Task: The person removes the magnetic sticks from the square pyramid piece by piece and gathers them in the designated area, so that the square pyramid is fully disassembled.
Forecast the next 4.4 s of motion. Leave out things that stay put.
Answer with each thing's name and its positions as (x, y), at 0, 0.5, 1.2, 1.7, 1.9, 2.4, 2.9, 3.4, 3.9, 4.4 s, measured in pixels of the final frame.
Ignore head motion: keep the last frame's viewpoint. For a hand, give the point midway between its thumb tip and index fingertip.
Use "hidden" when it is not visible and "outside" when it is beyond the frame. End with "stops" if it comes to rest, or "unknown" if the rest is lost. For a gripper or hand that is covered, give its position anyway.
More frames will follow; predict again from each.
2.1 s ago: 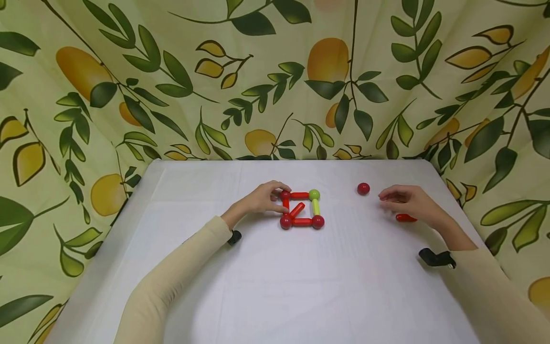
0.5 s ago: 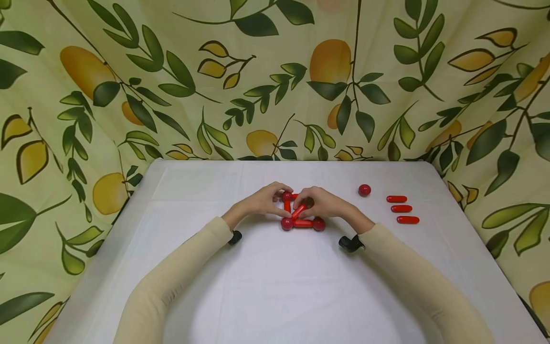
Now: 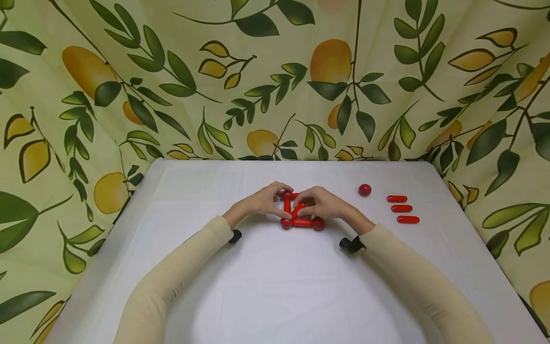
red magnetic stick: (298, 209) (321, 198) (367, 204) (398, 209) (413, 215) (417, 230) stops
right hand: (299, 211) (323, 202) (372, 207) (405, 211) (419, 217) (424, 234) (422, 234) (415, 214) (361, 205) (334, 196)

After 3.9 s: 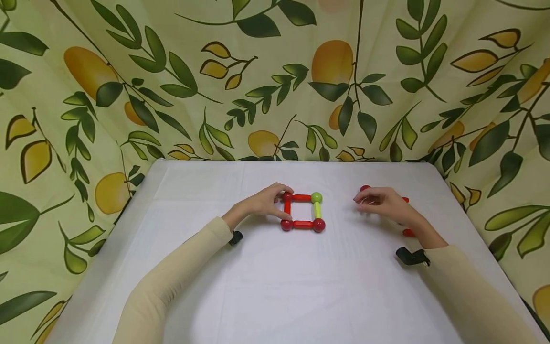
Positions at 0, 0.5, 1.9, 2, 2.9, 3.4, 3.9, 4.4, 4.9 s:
left hand: (294, 206) (295, 206) (306, 211) (306, 210) (306, 210) (304, 205) (302, 201) stops
right hand: (363, 207) (335, 197) (316, 199) stops

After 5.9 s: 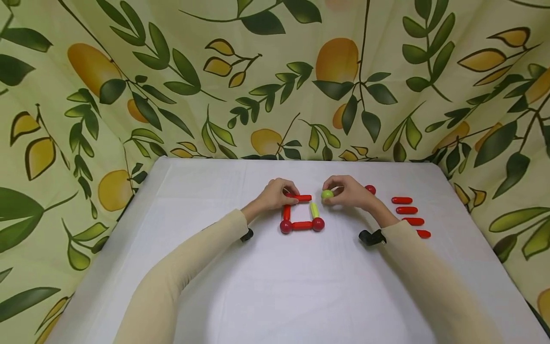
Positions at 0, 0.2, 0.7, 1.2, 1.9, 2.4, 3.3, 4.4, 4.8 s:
green magnetic ball: (327, 195) (329, 197) (355, 201) (368, 192) (352, 190) (347, 188) stops
right hand: (326, 197) (330, 198) (357, 202) (372, 194) (354, 192) (350, 189) (346, 193) (316, 194) (302, 202)

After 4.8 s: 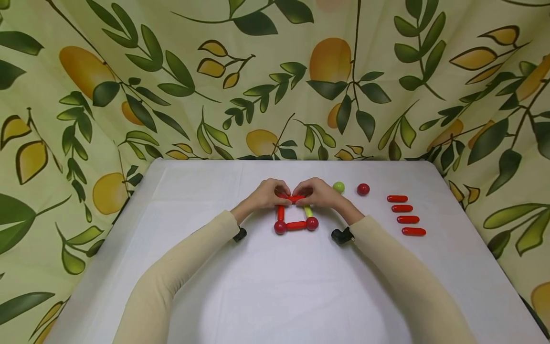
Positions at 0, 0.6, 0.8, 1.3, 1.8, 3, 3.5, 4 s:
red magnetic stick: (297, 199) (298, 198) (298, 198) (310, 191) (354, 189) (426, 199) (423, 200) (422, 201)
right hand: (297, 201) (302, 199) (302, 199) (313, 193) (358, 191) (435, 201) (431, 199) (398, 186)

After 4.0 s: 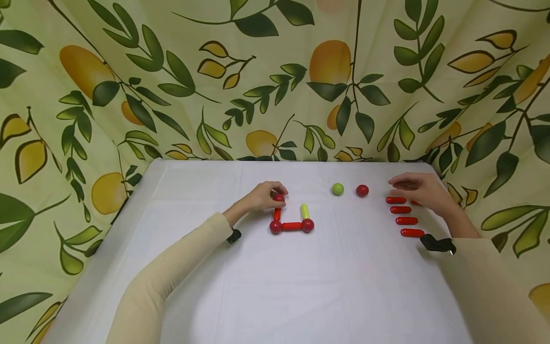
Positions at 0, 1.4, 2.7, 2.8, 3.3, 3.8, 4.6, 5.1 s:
red magnetic ball: (279, 199) (279, 199) (281, 198) (281, 198) (285, 191) (293, 188) (338, 179) (322, 184)
left hand: (288, 200) (280, 204) (284, 216) stops
right hand: (397, 188) (288, 200) (281, 201) (282, 200) (284, 194) (292, 189) (340, 180) (324, 186)

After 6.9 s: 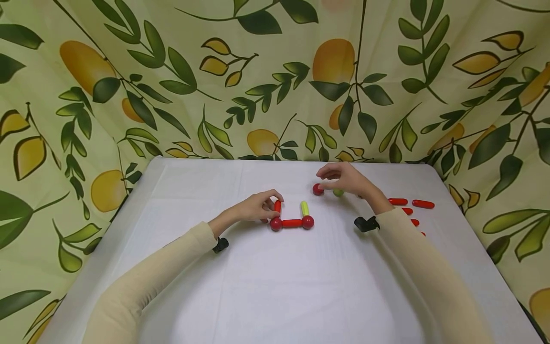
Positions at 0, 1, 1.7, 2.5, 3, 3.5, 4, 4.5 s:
red magnetic stick: (278, 207) (278, 209) (281, 206) (284, 201) (293, 195) (337, 195) (389, 204) (431, 216)
left hand: (283, 210) (281, 215) (280, 220) stops
right hand: (322, 182) (286, 203) (284, 205) (286, 205) (296, 198) (341, 199) (394, 208) (436, 218)

